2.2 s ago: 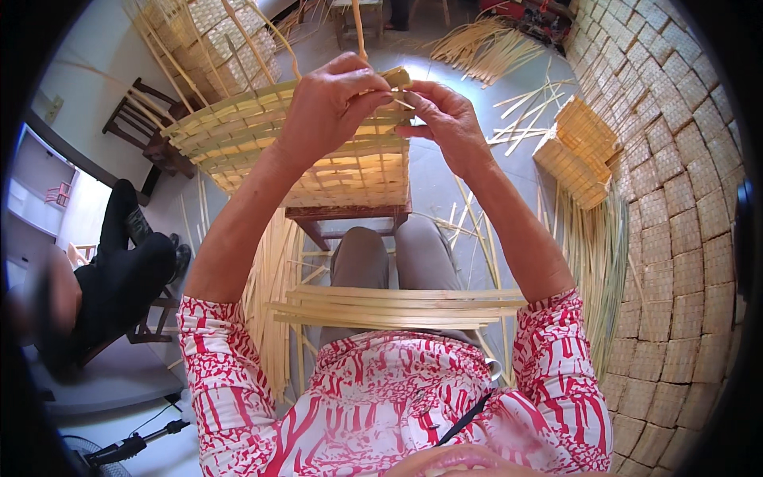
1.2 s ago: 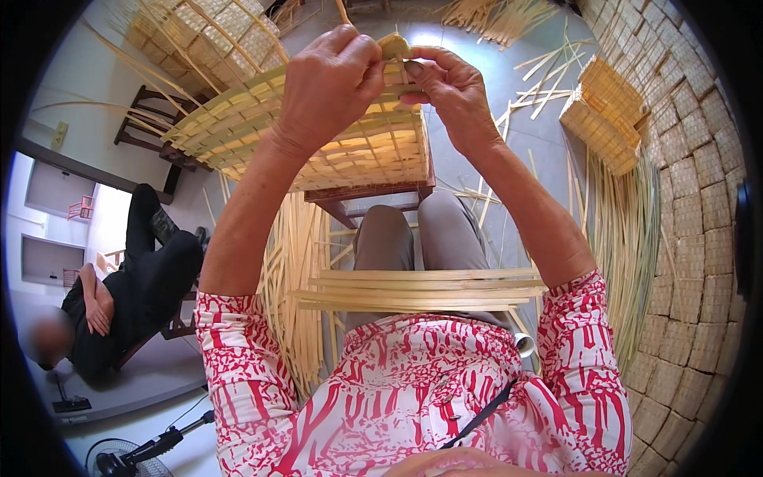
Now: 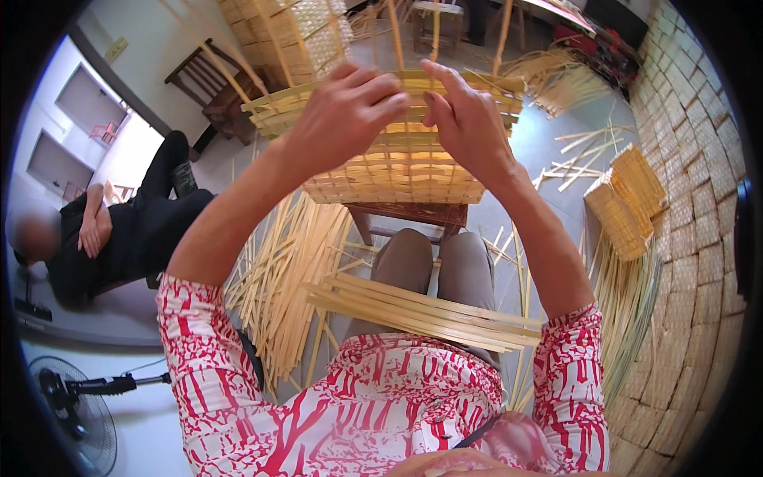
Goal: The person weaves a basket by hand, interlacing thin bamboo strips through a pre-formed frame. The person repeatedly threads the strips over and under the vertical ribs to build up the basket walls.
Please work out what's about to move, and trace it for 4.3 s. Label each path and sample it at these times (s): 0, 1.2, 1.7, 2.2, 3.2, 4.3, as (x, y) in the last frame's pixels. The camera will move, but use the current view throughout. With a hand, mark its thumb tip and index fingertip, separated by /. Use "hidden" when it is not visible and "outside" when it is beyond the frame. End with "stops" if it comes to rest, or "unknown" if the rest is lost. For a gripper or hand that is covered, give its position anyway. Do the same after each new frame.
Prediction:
partly woven bamboo basket: (391, 138) (388, 143) (387, 150) (395, 158) (383, 139) (386, 126)
left hand: (393, 115)/(404, 104) (413, 67)/(421, 67) (413, 67)/(405, 60) (415, 69)/(409, 62) (347, 110)/(349, 108) (352, 136)/(358, 124)
right hand: (440, 101)/(433, 82) (426, 67)/(421, 82) (419, 64)/(414, 68) (419, 57)/(412, 61) (388, 82)/(382, 77) (391, 103)/(390, 97)

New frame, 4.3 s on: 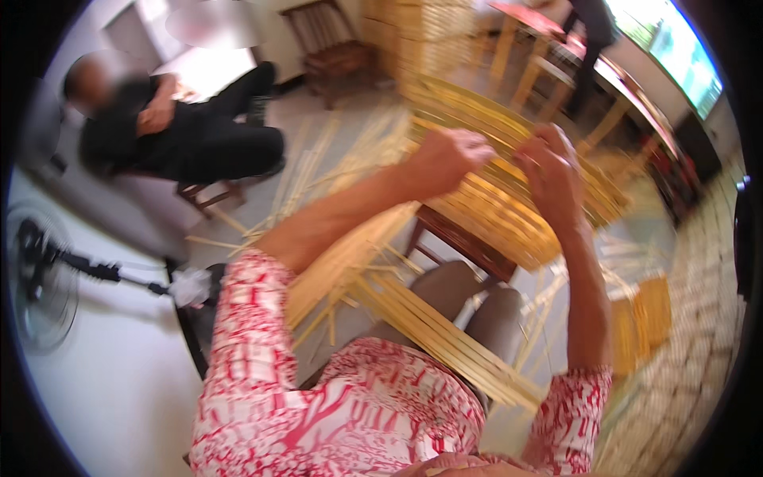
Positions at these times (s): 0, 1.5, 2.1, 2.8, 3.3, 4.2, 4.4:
left hand: (476, 165)/(487, 158) (516, 120)/(514, 117) (516, 122)/(514, 117) (516, 129)/(512, 118) (523, 133)/(530, 124) (518, 127)/(521, 126) (524, 125)/(523, 124)
right hand: (526, 157)/(526, 152) (531, 147)/(531, 141) (547, 143)/(551, 137) (552, 142)/(565, 142) (543, 122)/(535, 111) (538, 127)/(536, 121) (557, 139)/(558, 138)

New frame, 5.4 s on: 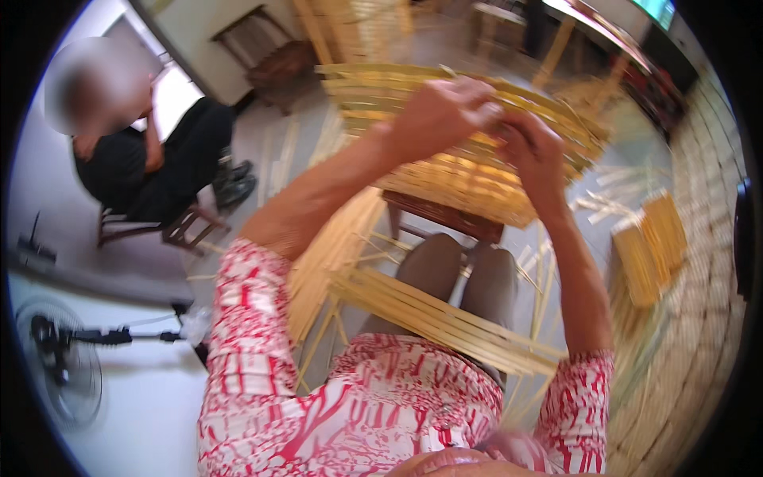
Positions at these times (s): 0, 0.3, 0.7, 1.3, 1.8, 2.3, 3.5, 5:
left hand: (476, 118)/(493, 106) (506, 126)/(505, 118) (509, 132)/(506, 117) (510, 118)/(505, 116) (510, 130)/(500, 123) (503, 123)/(492, 117) (481, 110)/(490, 99) (433, 345)/(445, 326)
right hand: (507, 126)/(498, 117) (531, 133)/(525, 124) (515, 149)/(517, 121) (524, 154)/(516, 138) (566, 131)/(566, 105) (550, 103)/(556, 111) (533, 108)/(542, 114) (454, 330)/(454, 314)

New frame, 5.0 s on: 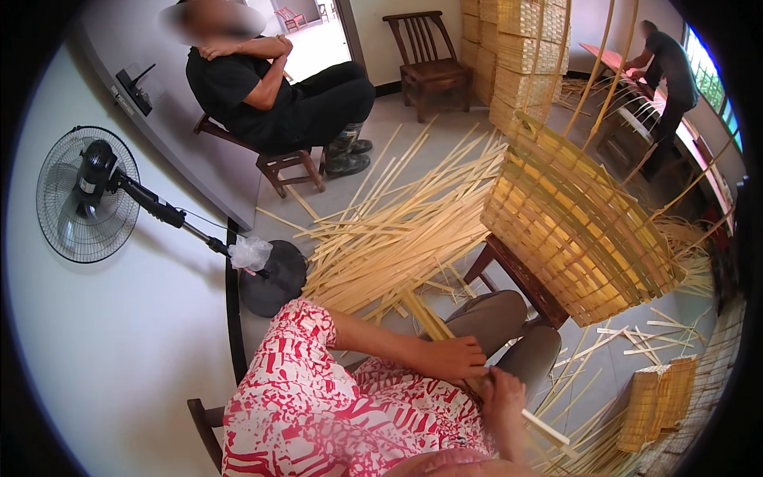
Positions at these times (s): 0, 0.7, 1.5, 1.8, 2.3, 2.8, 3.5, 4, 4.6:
bundle of flat bamboo strips: (475, 372) (456, 375) (429, 337) (426, 337) (429, 345) (481, 403) (454, 370) stops
left hand: (464, 385)/(483, 373) (451, 385)/(457, 380) (459, 385)/(479, 385) (460, 384)/(480, 383) (459, 387)/(479, 386) (464, 394)/(482, 386) (545, 170)/(553, 164) (569, 151)/(570, 150) (572, 160)/(568, 152)
right hand: (488, 381)/(495, 368) (461, 392)/(472, 375) (511, 353)/(522, 337) (514, 355)/(519, 346) (513, 359)/(515, 354) (529, 351)/(528, 345) (560, 157)/(570, 142) (572, 157)/(564, 162) (569, 159)/(564, 162)

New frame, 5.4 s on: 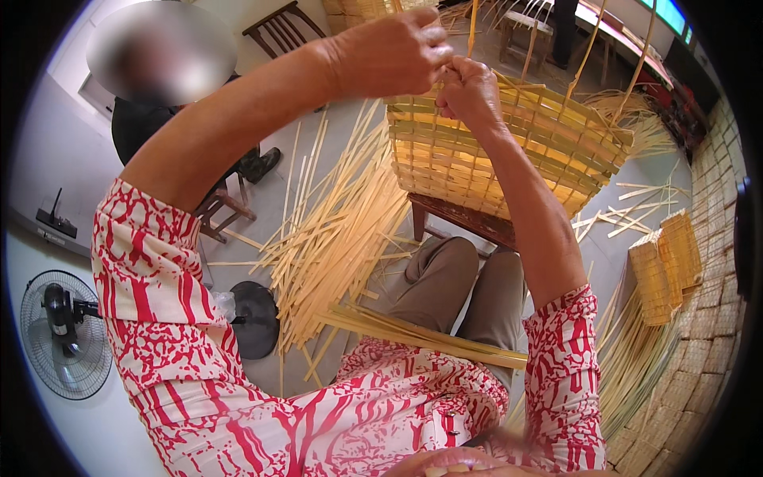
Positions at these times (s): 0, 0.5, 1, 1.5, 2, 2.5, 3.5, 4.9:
left hand: (415, 64)/(424, 55) (428, 75)/(446, 77) (441, 77)/(440, 70) (415, 89)/(419, 78) (401, 99)/(395, 100) (384, 100)/(383, 99) (407, 95)/(407, 92) (347, 93)/(351, 97)
right hand: (443, 70)/(435, 75) (443, 88)/(436, 97) (444, 78)/(439, 75) (447, 80)/(439, 79) (447, 77)/(445, 85) (446, 78)/(446, 79) (416, 95)/(410, 91) (438, 100)/(442, 92)

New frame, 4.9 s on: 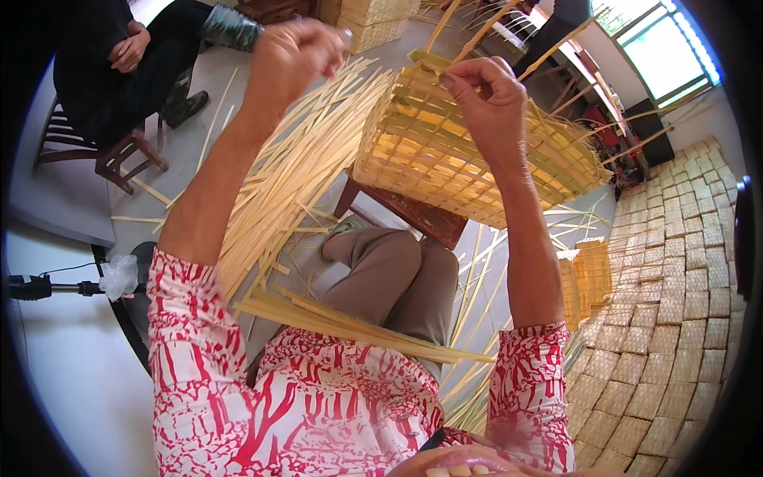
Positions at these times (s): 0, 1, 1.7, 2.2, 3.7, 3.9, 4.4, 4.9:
partly woven bamboo basket: (471, 149) (468, 150) (475, 148) (479, 148) (482, 145) (483, 148) (486, 152) (500, 153)
left hand: (344, 38)/(342, 44) (411, 84)/(409, 78) (420, 85)/(403, 59) (428, 68)/(430, 64) (415, 56)/(418, 56) (407, 52)/(410, 52) (450, 102)/(469, 100) (465, 98)/(464, 97)
right hand: (446, 81)/(453, 75) (443, 87)/(451, 86) (462, 83)/(469, 66) (442, 43)/(445, 38) (469, 114)/(464, 105) (474, 118)/(470, 113) (473, 122)/(471, 116) (460, 131)/(468, 100)

